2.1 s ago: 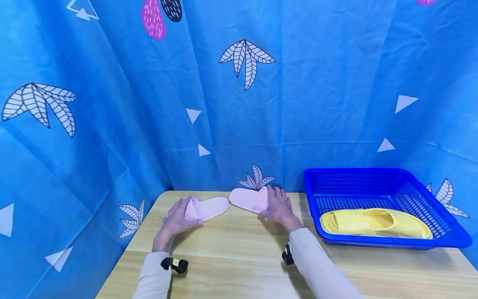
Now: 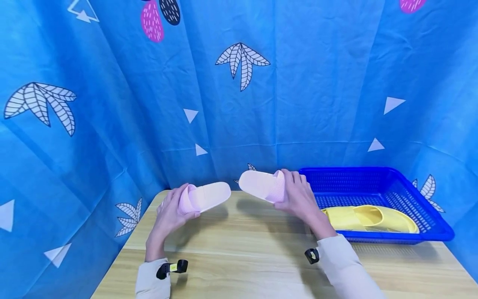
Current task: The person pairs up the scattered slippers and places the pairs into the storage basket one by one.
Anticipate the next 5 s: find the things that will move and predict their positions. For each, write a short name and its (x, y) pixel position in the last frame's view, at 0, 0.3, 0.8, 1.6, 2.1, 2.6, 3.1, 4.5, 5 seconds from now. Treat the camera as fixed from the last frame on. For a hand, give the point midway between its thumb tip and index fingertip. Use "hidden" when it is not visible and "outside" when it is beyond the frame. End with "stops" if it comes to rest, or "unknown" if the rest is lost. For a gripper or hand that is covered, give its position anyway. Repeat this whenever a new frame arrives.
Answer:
pink slipper: (200, 199) (202, 195) (206, 191) (220, 186) (235, 192) (243, 193) (248, 194) (256, 198) (258, 199)
pink slipper: (268, 187) (274, 186) (291, 187) (325, 188) (337, 190) (341, 193) (334, 197) (322, 202) (320, 203)
left hand: (190, 199) (191, 196) (195, 192) (211, 188) (226, 192) (234, 194) (239, 195) (248, 198) (250, 199)
right hand: (275, 187) (283, 188) (303, 191) (337, 196) (350, 197) (349, 198) (344, 203) (333, 206) (331, 206)

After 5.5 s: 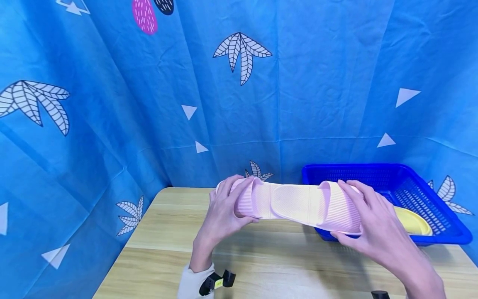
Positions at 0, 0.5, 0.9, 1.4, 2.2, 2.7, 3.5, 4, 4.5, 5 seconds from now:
pink slipper: (261, 200) (262, 201) (262, 201) (263, 202) (268, 204) (274, 209) (275, 210) (276, 211) (276, 209) (272, 206)
pink slipper: (320, 206) (314, 207) (308, 208) (307, 210) (303, 211) (295, 211) (290, 212) (289, 213) (287, 211) (283, 207)
left hand: (253, 201) (255, 201) (258, 203) (259, 204) (266, 207) (273, 212) (275, 214) (276, 215) (276, 213) (270, 208)
right hand: (334, 209) (328, 211) (322, 213) (322, 214) (319, 215) (309, 216) (302, 217) (300, 218) (299, 216) (312, 216)

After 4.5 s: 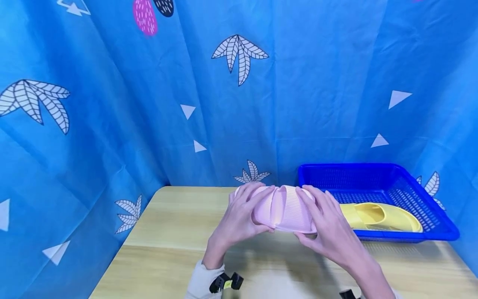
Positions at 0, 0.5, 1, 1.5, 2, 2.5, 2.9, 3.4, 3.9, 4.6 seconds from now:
pink slipper: (272, 207) (269, 204) (269, 197) (277, 189) (288, 184) (302, 178) (315, 175) (328, 176) (341, 176) (344, 188)
pink slipper: (283, 208) (280, 205) (279, 195) (288, 185) (297, 178) (311, 172) (324, 169) (337, 171) (350, 171) (353, 186)
left hand: (272, 211) (267, 206) (267, 198) (275, 190) (284, 184) (297, 177) (310, 173) (324, 174) (336, 175) (342, 185)
right hand: (295, 213) (307, 213) (330, 221) (354, 225) (367, 230) (368, 234) stops

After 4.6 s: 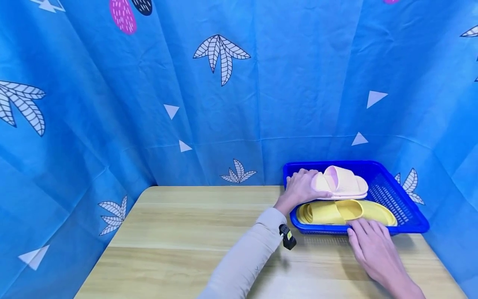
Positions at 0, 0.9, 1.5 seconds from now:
left hand: (324, 182) (320, 188) (306, 188)

